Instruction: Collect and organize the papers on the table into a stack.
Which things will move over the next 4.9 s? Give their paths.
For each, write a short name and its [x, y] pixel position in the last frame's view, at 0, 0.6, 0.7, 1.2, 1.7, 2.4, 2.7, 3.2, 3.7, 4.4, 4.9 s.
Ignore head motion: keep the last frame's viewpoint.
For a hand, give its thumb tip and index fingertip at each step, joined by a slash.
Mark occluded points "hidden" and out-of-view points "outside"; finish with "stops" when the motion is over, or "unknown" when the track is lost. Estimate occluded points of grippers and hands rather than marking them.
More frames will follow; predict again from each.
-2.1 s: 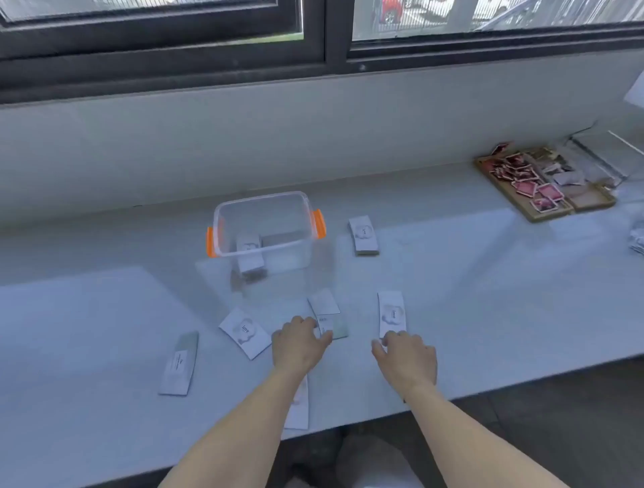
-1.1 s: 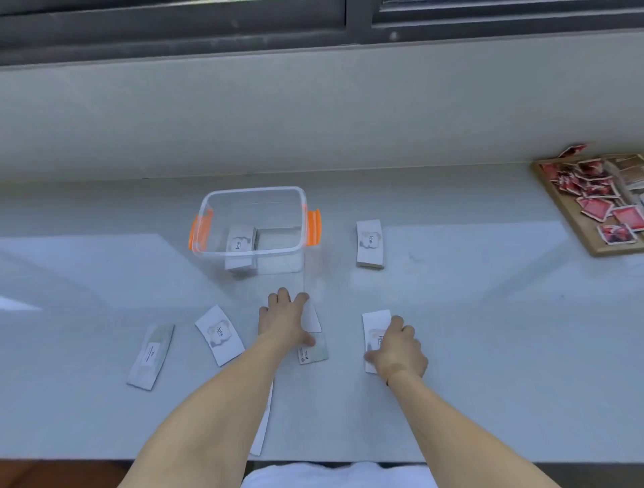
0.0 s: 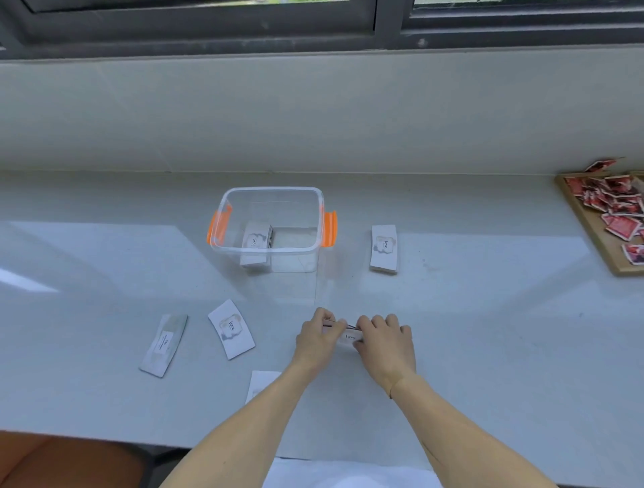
white paper card with floral label: [351, 335] [337, 336] [337, 339] [336, 341] [336, 342] [344, 349] [343, 338] [334, 349] stops
white paper card: [262, 385] [262, 385] [262, 385] [259, 418] [277, 362] hidden hidden hidden hidden hidden hidden
white paper card with floral label: [231, 328] [231, 328] [231, 328] [231, 328] [231, 328] [231, 328] [231, 328] [233, 328] [234, 328] [286, 315] [333, 341]
left hand: [343, 320]/[336, 327] [337, 339]/[336, 326] [328, 346]/[326, 316] [247, 421]/[283, 403] [261, 358]/[279, 352] [344, 357]/[351, 347] [341, 346]/[350, 331] [248, 334]/[264, 306] [227, 331]/[241, 303] [258, 321]/[277, 308] [312, 348]/[341, 333]
right hand: [359, 336]/[362, 329] [350, 348]/[352, 346] [350, 353]/[355, 350] [350, 352]/[354, 347] [350, 354]/[351, 350] [351, 351]/[354, 308] [350, 349]/[354, 307] [348, 349]/[344, 332] [348, 350]/[349, 345] [343, 352]/[343, 314] [346, 352]/[346, 315]

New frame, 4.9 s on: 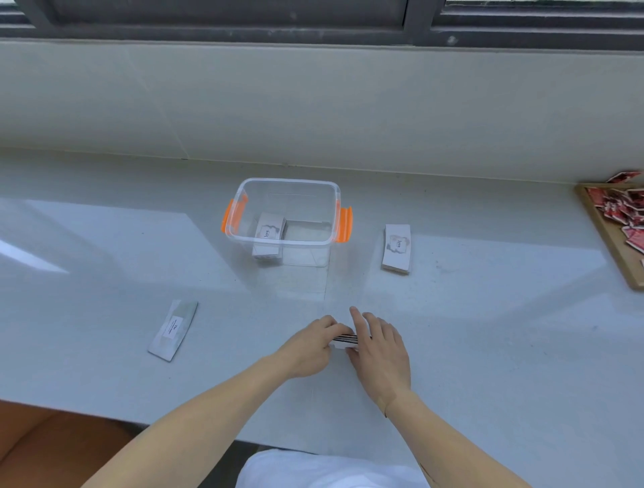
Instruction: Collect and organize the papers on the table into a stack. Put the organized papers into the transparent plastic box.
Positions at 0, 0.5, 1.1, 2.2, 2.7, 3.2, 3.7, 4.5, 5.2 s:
white paper card with floral label: [346, 342] [345, 341] [343, 343] [343, 343] [343, 343] [342, 342] [343, 343] [340, 324] [344, 329]
gray paper card with white label: [173, 329] [173, 329] [173, 329] [160, 326] [274, 304] [327, 337] hidden hidden hidden
left hand: [320, 342]/[351, 330] [324, 348]/[347, 326] [176, 329]/[216, 306] [177, 311]/[185, 301] [274, 296]/[284, 296] [320, 341]/[345, 334] [351, 350]/[349, 339] [326, 320]/[336, 308] [334, 345]/[343, 300]
right hand: [355, 349]/[356, 311] [353, 346]/[357, 326] [353, 352]/[356, 341] [353, 349]/[356, 339] [351, 350]/[357, 316] [353, 350]/[355, 317] [354, 351]/[360, 347] [329, 329]/[333, 328] [330, 331]/[337, 330]

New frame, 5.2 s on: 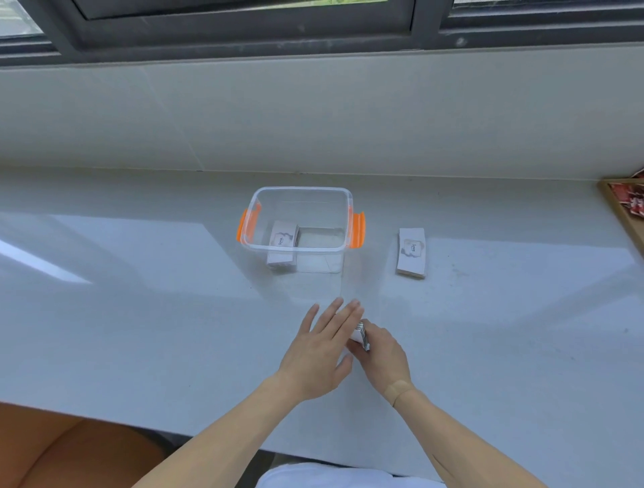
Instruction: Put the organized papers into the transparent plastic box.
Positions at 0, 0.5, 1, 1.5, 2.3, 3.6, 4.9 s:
white paper card with floral label: [360, 335] [380, 321] [409, 254] [412, 241] [403, 289] [332, 335] [339, 331]
left hand: [351, 351]/[358, 306] [373, 318]/[372, 311] [399, 254]/[396, 252] [401, 238]/[397, 239] [389, 294]/[388, 302] [291, 352]/[269, 310] [322, 337]/[302, 301]
right hand: [346, 337]/[353, 336] [376, 317]/[374, 314] [422, 261]/[421, 252] [423, 241]/[430, 235] [400, 293]/[412, 279] [350, 344]/[350, 329] [356, 341]/[349, 324]

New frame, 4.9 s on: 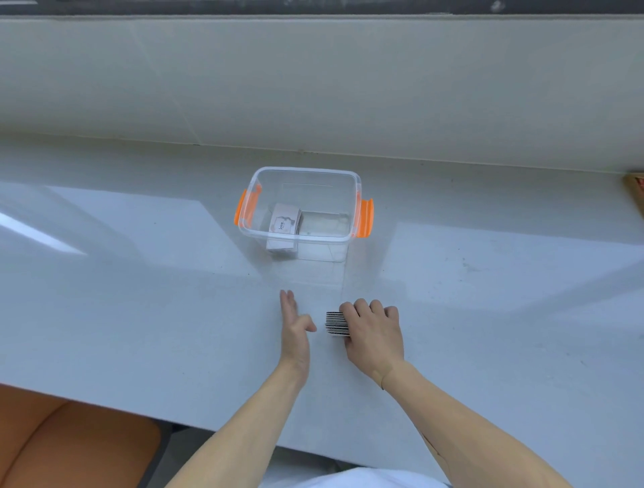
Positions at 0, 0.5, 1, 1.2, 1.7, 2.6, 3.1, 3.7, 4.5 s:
white paper card with floral label: [340, 325] [343, 323] [357, 325] [370, 327] [381, 324] [378, 326] [374, 329] [348, 317] [348, 317]
left hand: [323, 332]/[303, 292] [350, 338]/[341, 295] [345, 333]/[337, 321] [346, 334]/[343, 311] [356, 331]/[359, 314] [354, 335]/[358, 314] [352, 336]/[354, 314] [335, 329]/[336, 307] [335, 321]/[342, 296]
right hand: [358, 337]/[351, 319] [360, 336]/[351, 314] [365, 335]/[368, 313] [376, 335]/[377, 314] [429, 339]/[454, 307] [395, 352]/[415, 311] [371, 347]/[386, 297] [359, 327]/[357, 310] [333, 328]/[340, 304]

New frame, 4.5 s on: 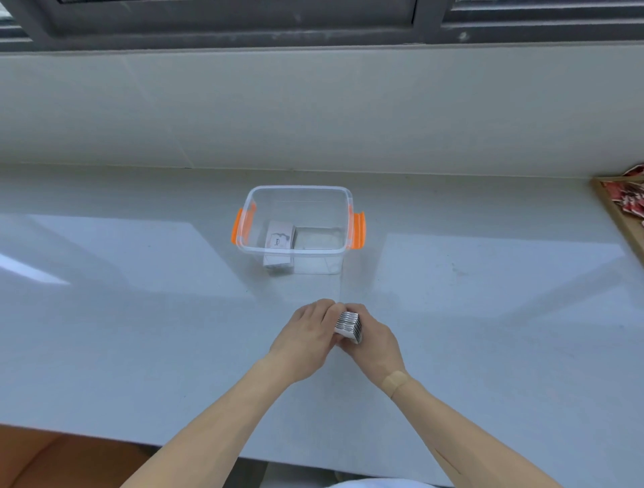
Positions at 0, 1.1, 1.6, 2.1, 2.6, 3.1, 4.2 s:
white paper card with floral label: [348, 326] [354, 326] [356, 328] [325, 304] [287, 272] [299, 219] [329, 243]
left hand: [336, 331]/[341, 306] [357, 347]/[347, 299] [344, 348]/[351, 304] [307, 317]/[311, 278] [278, 278]/[284, 261] [293, 216]/[297, 212] [325, 240]/[326, 249]
right hand: [334, 338]/[340, 314] [341, 336]/[345, 322] [342, 337]/[346, 324] [318, 316]/[322, 305] [271, 269]/[272, 256] [306, 214]/[306, 197] [343, 201]/[349, 187]

